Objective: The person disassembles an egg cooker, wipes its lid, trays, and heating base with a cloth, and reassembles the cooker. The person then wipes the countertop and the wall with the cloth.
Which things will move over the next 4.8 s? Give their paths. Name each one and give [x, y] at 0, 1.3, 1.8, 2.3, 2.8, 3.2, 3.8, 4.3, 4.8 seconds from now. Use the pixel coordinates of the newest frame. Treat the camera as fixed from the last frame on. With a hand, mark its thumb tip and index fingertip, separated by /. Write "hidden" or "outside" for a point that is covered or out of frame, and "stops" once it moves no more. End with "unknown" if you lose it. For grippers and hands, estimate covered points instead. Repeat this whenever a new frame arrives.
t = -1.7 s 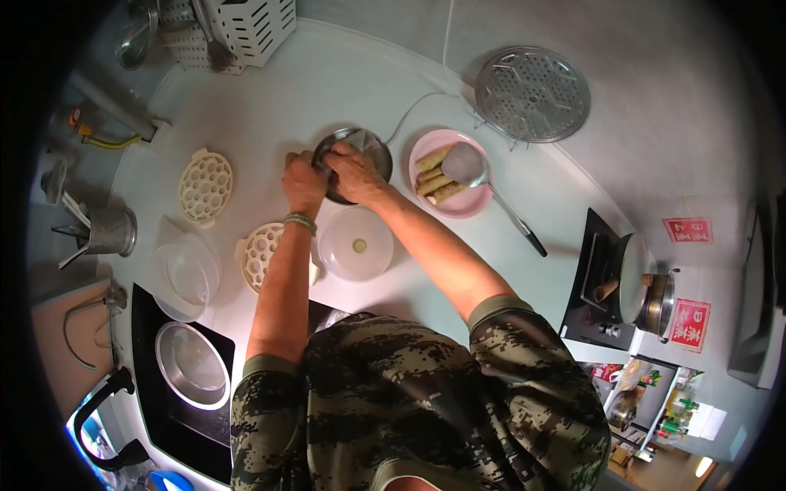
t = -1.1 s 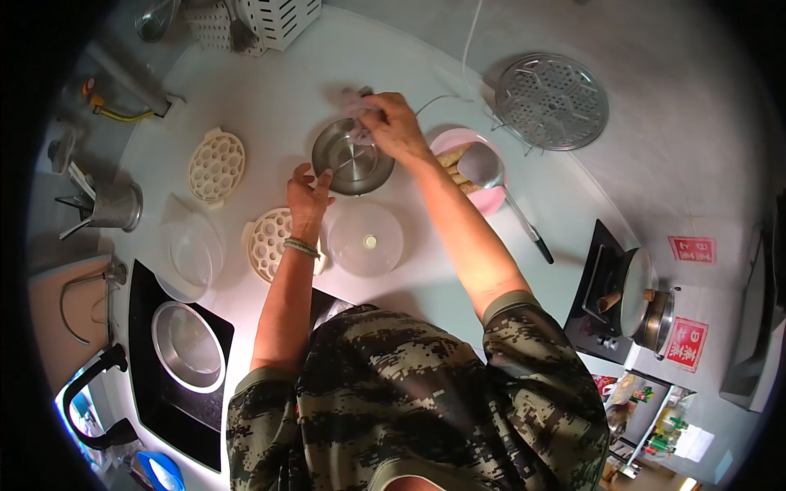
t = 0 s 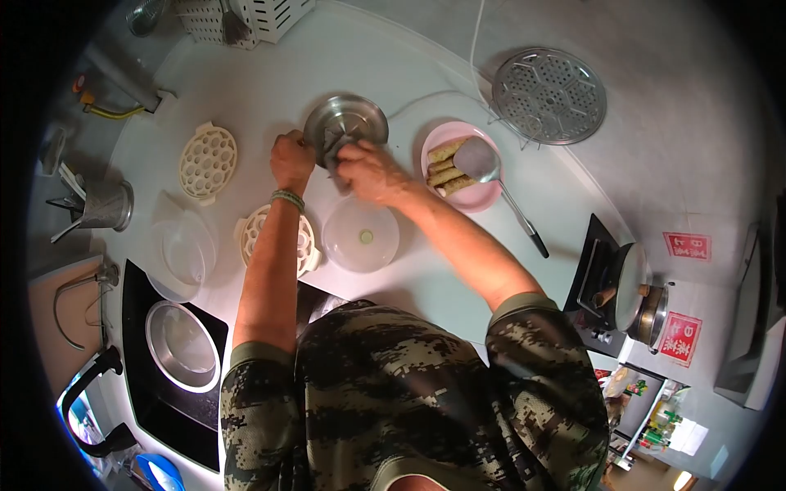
grey-purple cloth: [339, 160] [326, 126] [325, 130] [346, 119] [352, 141] [317, 147] [333, 138] [336, 150] [338, 146]
egg cooker heating base with steel plate: [346, 131] [337, 147] [342, 149] [351, 147] [346, 149] [351, 146] [352, 148] stops
left hand: [306, 142]/[304, 139] [307, 141]/[306, 117] [313, 144]/[313, 116] [322, 144]/[318, 117] [318, 151]/[305, 135] [328, 162]/[311, 136] [333, 162]/[315, 141] [336, 162]/[320, 138] [337, 162]/[320, 137]
right hand: [352, 180]/[348, 180] [337, 136]/[331, 121] [341, 140]/[337, 132] [337, 137]/[327, 129] [368, 132]/[369, 112] [336, 152]/[323, 145] [347, 135]/[339, 133] [359, 156]/[350, 151] [363, 146]/[358, 141]

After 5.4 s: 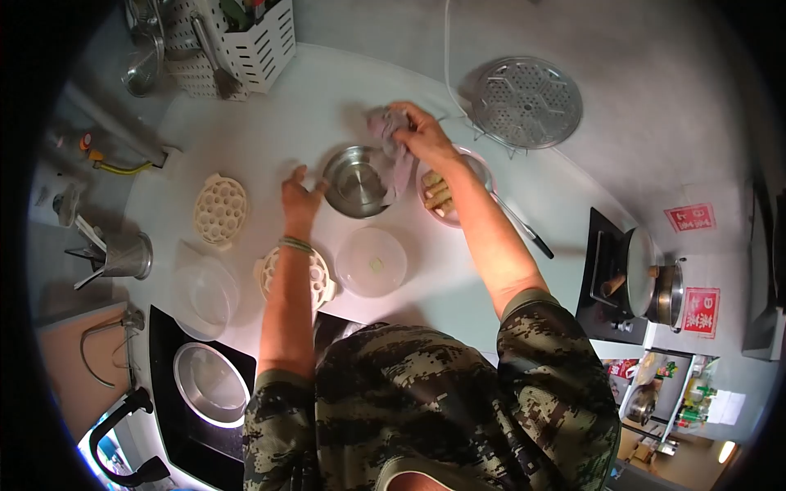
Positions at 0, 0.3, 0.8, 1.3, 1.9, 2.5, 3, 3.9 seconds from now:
grey-purple cloth: [392, 141] [355, 149] [369, 178] [347, 188] [356, 181] [346, 171] [400, 207] [401, 203]
egg cooker heating base with steel plate: [360, 182] [360, 183] [364, 183] [357, 191] [359, 190] [361, 190] [335, 180] [296, 175]
left hand: [327, 184]/[307, 167] [332, 168]/[326, 158] [333, 168]/[328, 165] [329, 171]/[327, 167] [330, 171]/[326, 172] [329, 170]/[327, 170] [303, 174]/[298, 176] [268, 186]/[270, 190]
right hand: [394, 136]/[384, 116] [374, 156]/[362, 142] [360, 208]/[356, 206] [351, 188]/[344, 186] [365, 188]/[359, 178] [351, 188]/[345, 175] [410, 190]/[403, 190] [399, 223]/[409, 205]

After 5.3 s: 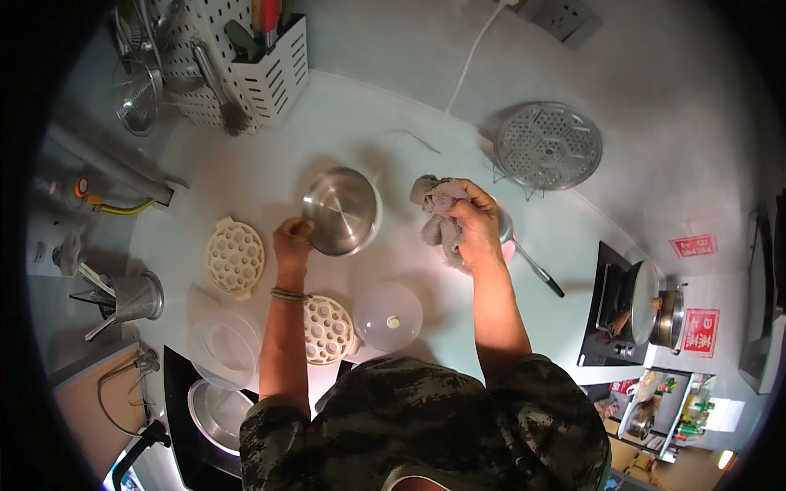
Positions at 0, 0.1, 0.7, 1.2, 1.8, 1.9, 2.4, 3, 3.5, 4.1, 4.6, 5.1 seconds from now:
grey-purple cloth: [440, 215] [435, 183] [361, 109] [330, 103] [296, 146] [288, 151] [294, 127] [336, 119] [334, 101] [297, 173] [290, 206] [315, 149]
egg cooker heating base with steel plate: [340, 211] [351, 217] [365, 232] stops
left hand: [309, 221]/[308, 223] [318, 225]/[316, 227] [327, 245]/[319, 239] [282, 318]/[285, 319] [288, 333]/[290, 333] [284, 340]/[286, 340] [276, 357]/[281, 358] [270, 366]/[278, 368] [268, 369]/[277, 371] [282, 322]/[279, 321] [300, 335]/[298, 333] [296, 362]/[292, 358]
right hand: [445, 203]/[440, 181] [445, 179]/[437, 153] [357, 118]/[362, 107] [307, 102]/[309, 85] [297, 155]/[285, 156] [308, 144]/[294, 142] [299, 132]/[289, 124] [337, 131]/[334, 119] [328, 107]/[325, 99] [296, 169]/[289, 159] [301, 217]/[296, 215] [325, 175]/[313, 161]

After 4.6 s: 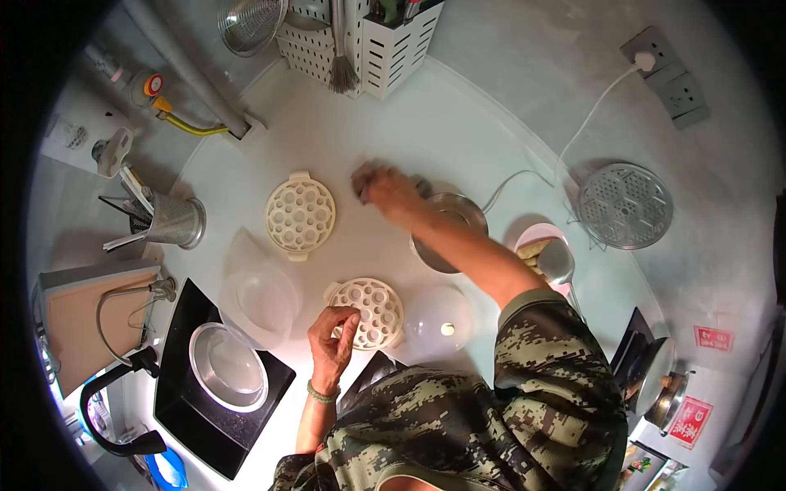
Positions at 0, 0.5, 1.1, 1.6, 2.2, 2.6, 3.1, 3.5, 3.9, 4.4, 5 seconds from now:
grey-purple cloth: [375, 182] [412, 134] [349, 213] [359, 228] stops
cream perforated egg tray: [366, 313] [366, 313] [366, 313] [366, 313] [366, 313] [366, 313] [364, 313] [452, 243] [452, 225] stops
clear plastic steamer ring: [260, 301] [260, 301] [260, 301] [259, 298] [352, 312] [366, 311] [366, 314] [454, 239] [456, 218] stops
clear domed lid with green knob: [437, 322] [437, 322] [437, 322] [437, 322] [468, 330] [475, 330] stops
left hand: [357, 316]/[355, 313] [338, 340]/[334, 334] [345, 334]/[329, 317] [242, 312]/[230, 305] [316, 324]/[306, 303] [335, 318]/[315, 299] [335, 290]/[334, 279] [409, 234]/[409, 230] [423, 201]/[414, 203] [415, 198]/[409, 203] [321, 206]/[299, 191]
right hand: [385, 196]/[379, 192] [416, 162]/[407, 144] [362, 232]/[353, 213] [421, 330]/[418, 322] [456, 341]/[457, 333] [415, 335]/[425, 312] [391, 330]/[401, 302] [499, 235]/[495, 219] [496, 204]/[488, 203] [494, 202]/[483, 205] [536, 280]/[539, 265]

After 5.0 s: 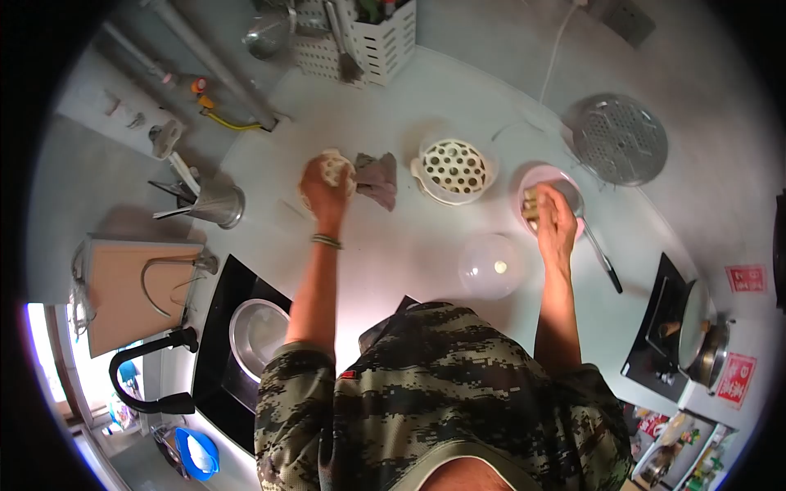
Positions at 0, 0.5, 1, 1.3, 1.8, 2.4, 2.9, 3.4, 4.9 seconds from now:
cream perforated egg tray: [329, 179] [328, 183] [376, 151] [459, 154] [462, 155] [468, 154] stops
clear domed lid with green knob: [493, 265] [491, 263] [492, 261] [490, 261] [491, 260] [490, 258] [490, 255] [493, 258] [477, 142]
small clear measuring cup: [291, 214] [291, 214] [291, 214] [291, 214] [291, 214] [284, 210] [279, 208] [469, 149] hidden
left hand: [344, 166]/[325, 157] [305, 188]/[292, 177] [333, 158]/[338, 143] [427, 135]/[428, 130] [428, 131]/[430, 123] [290, 199]/[249, 202] [296, 202]/[261, 197] [477, 164]/[472, 119] [465, 152]/[451, 117]
right hand: [536, 195]/[537, 185] [483, 290]/[503, 254] [483, 289]/[494, 256] [484, 286]/[495, 253] [482, 285]/[497, 250] [471, 284]/[497, 242] [470, 282]/[497, 240] [474, 285]/[501, 241] [487, 128]/[503, 112]

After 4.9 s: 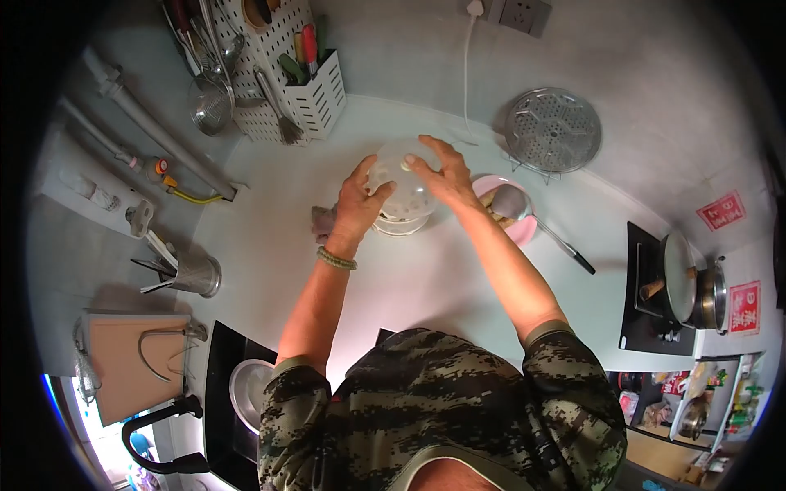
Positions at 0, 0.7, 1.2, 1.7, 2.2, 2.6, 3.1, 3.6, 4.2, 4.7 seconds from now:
grey-purple cloth: [324, 222] [324, 222] [324, 222] [314, 220] [347, 188] [319, 188] [363, 129] [341, 119] [333, 178] [352, 237]
left hand: [394, 186]/[377, 158] [391, 188]/[368, 161] [378, 195]/[350, 174] [292, 290]/[279, 285] [301, 289]/[284, 282] [303, 290]/[286, 283] [308, 289]/[288, 282] [309, 289]/[289, 282] [306, 290]/[288, 281] [292, 293]/[283, 282]
right hand: [408, 160]/[423, 140] [405, 166]/[415, 149] [436, 169]/[441, 151] [322, 247]/[309, 225] [354, 195]/[346, 181] [330, 193]/[324, 182] [353, 138]/[357, 131] [341, 120]/[346, 106] [333, 188]/[328, 177] [361, 252]/[347, 243]

